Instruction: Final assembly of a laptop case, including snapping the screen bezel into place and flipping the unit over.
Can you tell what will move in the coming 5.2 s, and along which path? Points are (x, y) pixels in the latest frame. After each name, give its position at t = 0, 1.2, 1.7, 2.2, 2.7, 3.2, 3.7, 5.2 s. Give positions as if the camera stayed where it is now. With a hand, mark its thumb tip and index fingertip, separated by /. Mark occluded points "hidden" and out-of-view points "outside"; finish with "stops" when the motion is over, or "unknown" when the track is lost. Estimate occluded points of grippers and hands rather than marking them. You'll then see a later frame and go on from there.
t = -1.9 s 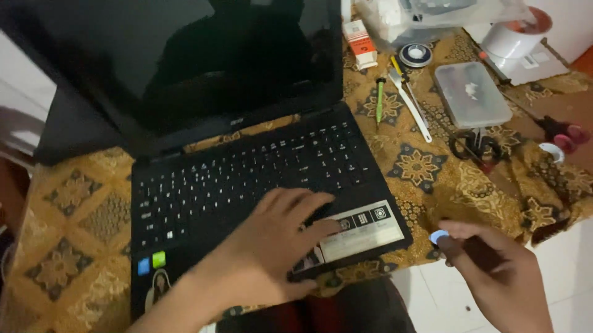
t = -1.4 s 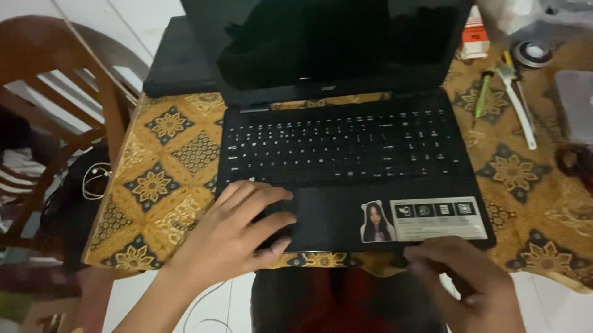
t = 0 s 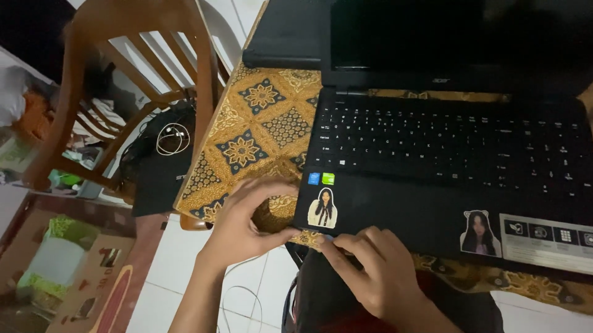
small blue plastic pry pick: (327, 238) hidden hidden hidden hidden hidden hidden outside
left hand: (300, 232)/(295, 192) (300, 231)/(297, 195) (300, 236)/(299, 198) (385, 253)/(370, 203) (457, 265)/(489, 226) (527, 253)/(545, 246) (550, 293)/outside (591, 308)/outside
right hand: (329, 253)/(320, 237) (403, 261)/(413, 288) (413, 267)/(406, 256) (419, 271)/(416, 262) (494, 295)/(502, 280) (582, 299)/outside outside outside

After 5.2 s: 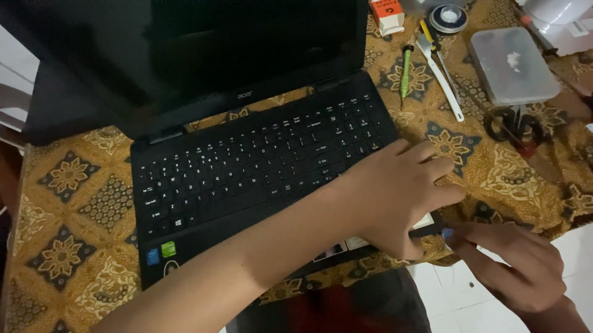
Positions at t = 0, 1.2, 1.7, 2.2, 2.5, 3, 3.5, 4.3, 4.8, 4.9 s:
black Acer laptop with stickers: (254, 128) (253, 130) (250, 128) (252, 128) (255, 127) (245, 132) (229, 146) (234, 146) stops
small blue plastic pry pick: (448, 235) (448, 236) (457, 233) hidden hidden hidden (457, 227) (468, 219) (471, 215) (471, 214)
left hand: (420, 258)/(454, 199) (440, 248)/(461, 205) (452, 234)/(463, 206) (469, 214)/(475, 209) (463, 207)/(475, 212) (433, 224)/(426, 235) (338, 274)/(326, 279) (215, 312)/(135, 298) (212, 309)/(137, 284) (210, 309)/(136, 284)
right hand: (461, 262)/(450, 243) (460, 247)/(454, 232) (464, 239)/(458, 230) (467, 239)/(467, 233) (469, 242)/(464, 223) (457, 241)/(458, 233) (461, 234)/(458, 224) (455, 223)/(460, 219) (460, 218)/(466, 214) (461, 216)/(465, 212)

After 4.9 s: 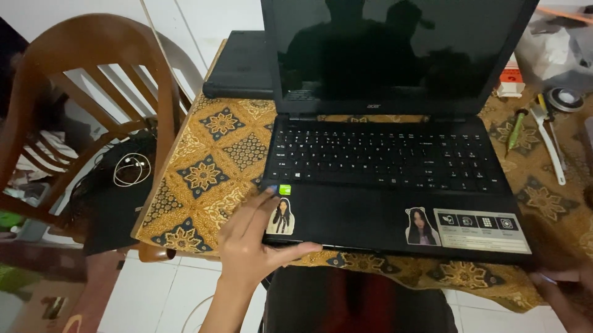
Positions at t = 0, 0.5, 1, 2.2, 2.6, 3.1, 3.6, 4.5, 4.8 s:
left hand: (322, 244)/(280, 204) (322, 242)/(276, 209) (322, 242)/(283, 210) (256, 193)/(245, 178) (283, 149)/(269, 150) (280, 139)/(274, 148) (276, 138)/(268, 161) (282, 145)/(267, 162) (276, 141)/(266, 159)
right hand: (536, 277)/(541, 276) (537, 279)/(544, 279) (557, 232)/(545, 224) (478, 152)/(490, 141) (459, 124)/(481, 146) (457, 130)/(482, 144) (383, 117)/(385, 120) (382, 113)/(374, 123) (382, 110)/(375, 120)

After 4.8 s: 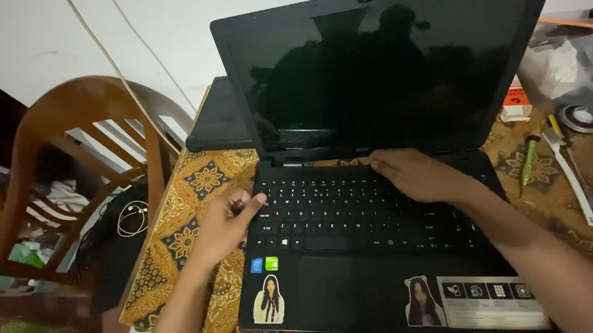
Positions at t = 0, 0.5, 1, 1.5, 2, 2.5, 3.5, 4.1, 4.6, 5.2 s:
black Acer laptop with stickers: (367, 180) (366, 181) (364, 181) (367, 183) (365, 180) (372, 189) (372, 193) (374, 192) (377, 196) (369, 193)
left hand: (260, 200)/(251, 221) (261, 204)/(252, 222) (257, 228)/(246, 208) (251, 222)/(253, 212) (239, 258)/(239, 228) outside/(264, 267) outside/(271, 287) outside/(330, 293) outside/(301, 307) outside/(294, 321)
right hand: (369, 158)/(365, 164) (370, 158)/(363, 159) (502, 286)/(525, 227) outside/(501, 272) outside/(481, 260) outside/(548, 285) outside/(538, 286) outside/(555, 288) outside outside

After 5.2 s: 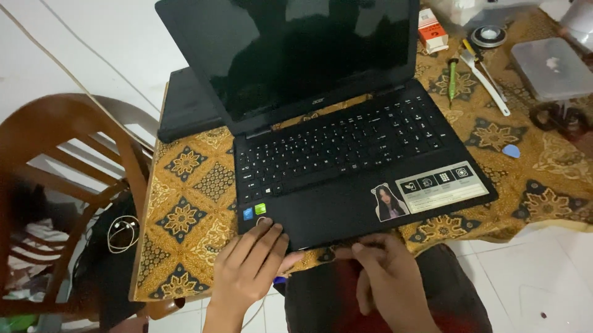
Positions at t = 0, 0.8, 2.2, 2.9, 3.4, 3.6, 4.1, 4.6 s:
left hand: (306, 252)/(286, 241) (300, 245)/(277, 232) (296, 240)/(282, 222) (306, 250)/(290, 232) (309, 252)/(291, 236) (308, 256)/(293, 239) (356, 173)/(338, 135) (400, 93)/(370, 100)
right hand: (360, 244)/(358, 245) (415, 208)/(489, 188) (488, 176)/(508, 174) (477, 134)/(473, 133) (434, 116)/(447, 125) (427, 106)/(458, 122) (435, 105)/(449, 124) (429, 106)/(440, 123)

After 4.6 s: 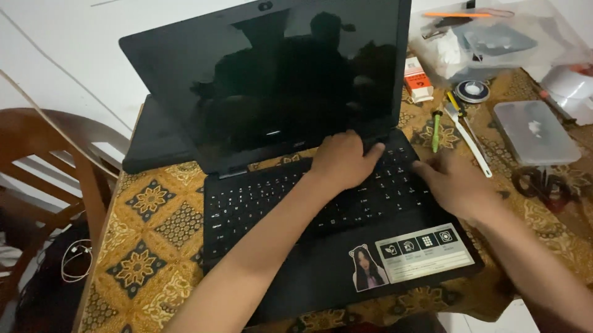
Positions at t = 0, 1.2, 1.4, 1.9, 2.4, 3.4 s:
black Acer laptop with stickers: (306, 170) (306, 171) (305, 172) (299, 175) (294, 174) (337, 228)
left hand: (384, 147)/(353, 147) (359, 157)/(357, 166) (358, 155)/(353, 167) (156, 74)/(93, 58) (152, 138)/(140, 126) (202, 244)/(189, 228)
right hand: (413, 163)/(423, 180) (414, 143)/(418, 153) (412, 139)/(426, 155) (408, 58)/(414, 54) (449, 26)/(414, 16) (423, 173)/(429, 163)

